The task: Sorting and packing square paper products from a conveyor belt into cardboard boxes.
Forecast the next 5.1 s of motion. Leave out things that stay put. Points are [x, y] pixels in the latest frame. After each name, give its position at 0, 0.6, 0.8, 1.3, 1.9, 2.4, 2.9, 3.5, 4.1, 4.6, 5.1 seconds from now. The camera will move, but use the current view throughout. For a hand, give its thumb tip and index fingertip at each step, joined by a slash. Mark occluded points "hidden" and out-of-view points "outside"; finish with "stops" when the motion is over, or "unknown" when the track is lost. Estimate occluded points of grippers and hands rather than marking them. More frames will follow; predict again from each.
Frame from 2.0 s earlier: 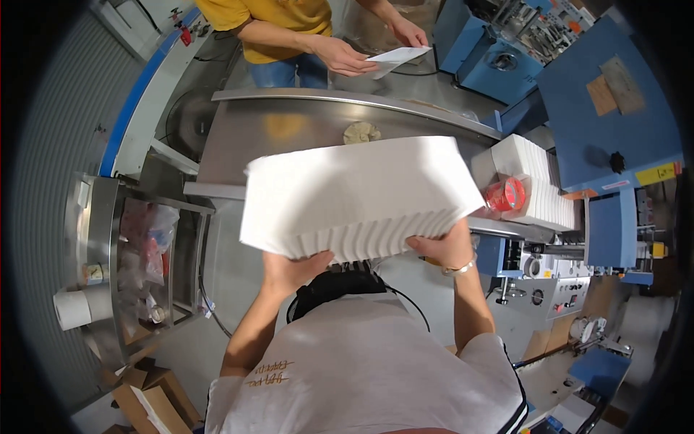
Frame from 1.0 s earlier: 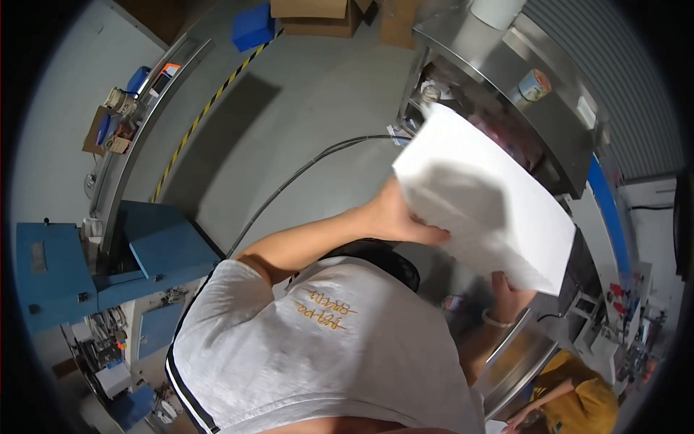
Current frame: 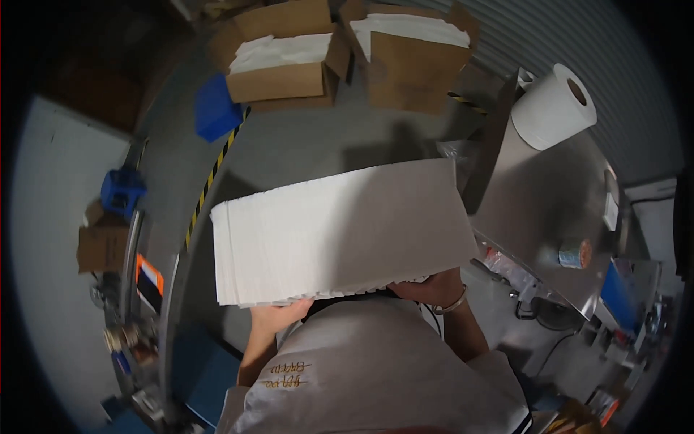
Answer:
stack of white paper products: [342, 233] [299, 61] [302, 45] [308, 33] [320, 28] [307, 27] [296, 27] [298, 26] [323, 15] [324, 34] [311, 53]
left hand: [312, 302]/[299, 273] [261, 91]/[258, 82] [269, 62]/[268, 59] [278, 35]/[283, 34] [291, 27]/[297, 25] [282, 26]/[290, 24] [273, 26]/[280, 26] [275, 26]/[284, 24] [305, 12]/[311, 12] [300, 32]/[308, 32] [292, 47]/[301, 50]
right hand: [388, 282]/[397, 255] [322, 73]/[332, 56] [318, 56]/[331, 44] [309, 42]/[329, 38] [316, 38]/[332, 38] [300, 36]/[308, 37] [293, 33]/[300, 35] [293, 32]/[305, 34] [331, 18]/[352, 29] [321, 38]/[344, 42] [301, 55]/[328, 75]

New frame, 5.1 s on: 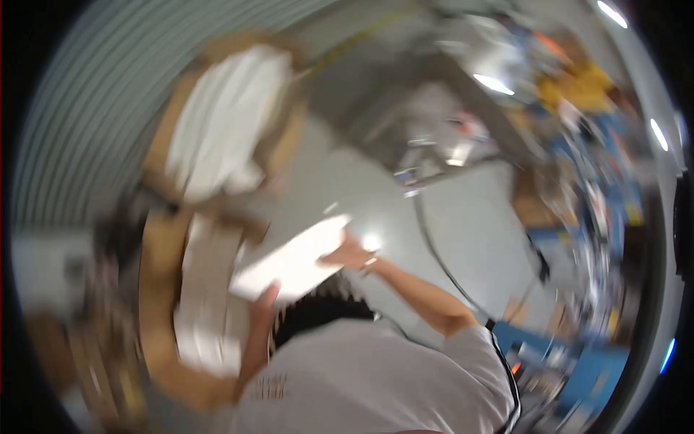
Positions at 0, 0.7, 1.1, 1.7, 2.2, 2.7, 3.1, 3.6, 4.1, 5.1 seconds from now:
stack of white paper products: [293, 258] [287, 273] [301, 268] [258, 243] [227, 238] [237, 286] [246, 299] [270, 308] [244, 284] [246, 266]
left hand: [275, 286]/[272, 273] [277, 299]/[260, 288] [288, 293]/[260, 273] [247, 273]/[234, 262] [223, 270]/[214, 266] [230, 314]/[219, 306] [239, 325]/[228, 317] [264, 327]/[255, 325] [236, 298]/[230, 304] [240, 276]/[240, 287]
right hand: [321, 272]/[333, 239] [319, 251]/[320, 253] [333, 263]/[330, 238] [280, 234]/[290, 201] [244, 234]/[253, 200] [252, 282]/[259, 249] [259, 293]/[268, 257] [279, 295]/[281, 268] [252, 269]/[252, 248] [249, 250]/[251, 243]

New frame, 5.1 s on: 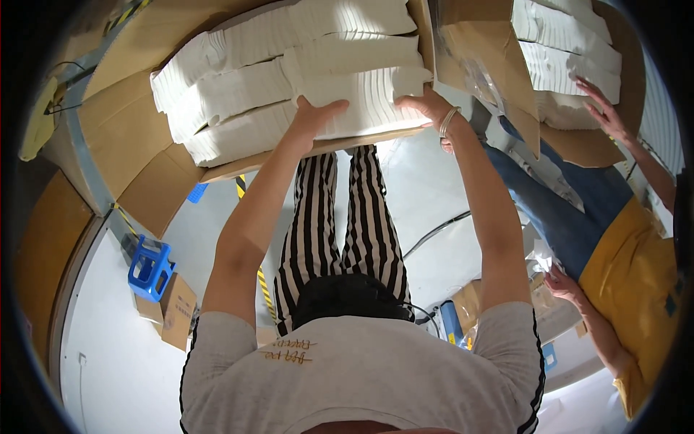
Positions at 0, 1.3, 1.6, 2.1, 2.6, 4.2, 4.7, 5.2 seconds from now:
stack of white paper products: [362, 102] [365, 111] [358, 115] [366, 111] [360, 114] [376, 117] stops
left hand: [345, 105]/[315, 100] [345, 126]/[317, 109] [344, 129]/[314, 107] [356, 130]/[311, 108] [327, 121]/[288, 110] [327, 151]/[296, 129] [308, 144]/[296, 134] [323, 195]/[317, 188]
right hand: [395, 104]/[397, 93] [385, 108]/[411, 93] [391, 98]/[397, 98] [401, 95]/[412, 87] [398, 104]/[422, 95] [508, 88]/[503, 92] [502, 145]/[505, 141] [352, 245]/[353, 240]

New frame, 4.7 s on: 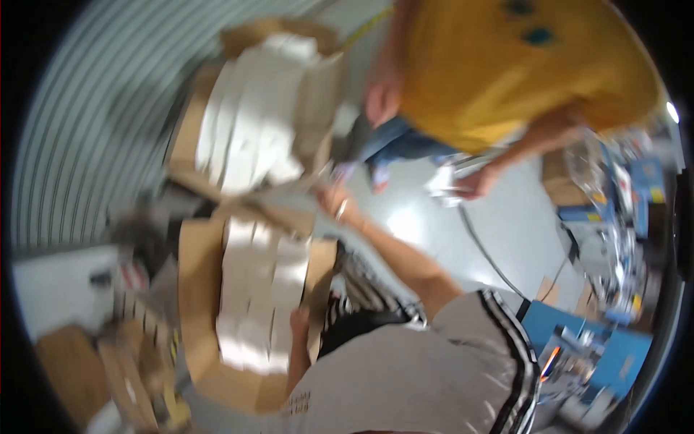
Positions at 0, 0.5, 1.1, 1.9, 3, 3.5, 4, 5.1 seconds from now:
left hand: [310, 307]/[304, 309] [327, 318]/[324, 318] [331, 317]/[329, 317] [325, 337]/[324, 335] [306, 308]/[303, 304] [308, 284]/[307, 279] [299, 268]/[298, 260] [308, 281]/[303, 272]
right hand: [324, 201]/[325, 195] [400, 313]/[401, 310] [418, 322]/[415, 311] [418, 317]/[417, 312] [309, 287]/[304, 285] stops

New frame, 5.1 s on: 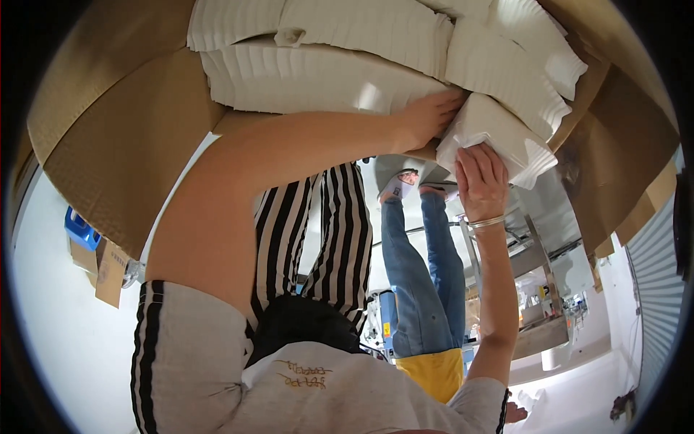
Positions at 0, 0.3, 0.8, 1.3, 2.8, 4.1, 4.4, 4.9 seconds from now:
stack of white paper products: [498, 139] [498, 138] [499, 138] [500, 139] hidden [483, 133] [486, 129] [478, 123]
left hand: [434, 125]/[450, 116] [424, 129]/[432, 123] [437, 117]/[437, 111] [417, 131]/[422, 119] [422, 139]/[419, 127] [374, 130]/[390, 114] [367, 124]/[387, 110] [367, 124]/[387, 111]

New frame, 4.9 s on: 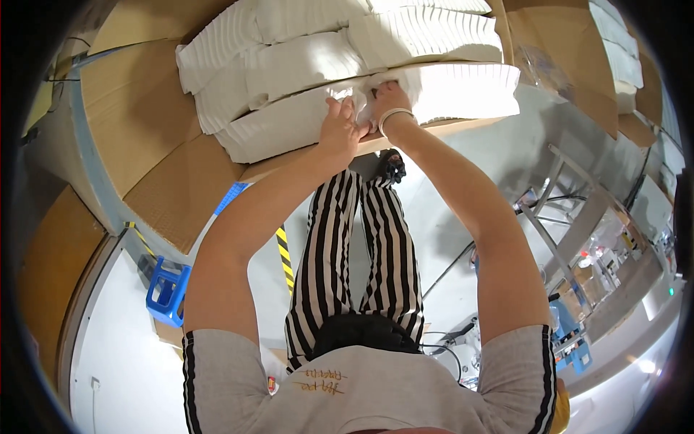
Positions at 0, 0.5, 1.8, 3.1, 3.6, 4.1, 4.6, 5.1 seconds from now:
left hand: [351, 139]/[365, 123] [373, 129]/[385, 115] [451, 58]/[469, 47] [483, 355]/[480, 345] [489, 359]/[488, 347] [463, 365]/[466, 352] [448, 361]/[451, 350] [451, 364]/[455, 353]
right hand: [374, 111]/[376, 95] [403, 191]/[397, 178] [362, 295]/[364, 289] [474, 348]/[469, 332] [479, 371]/[473, 365] [458, 373]/[453, 367] [441, 362]/[435, 357] [456, 365]/[452, 363]

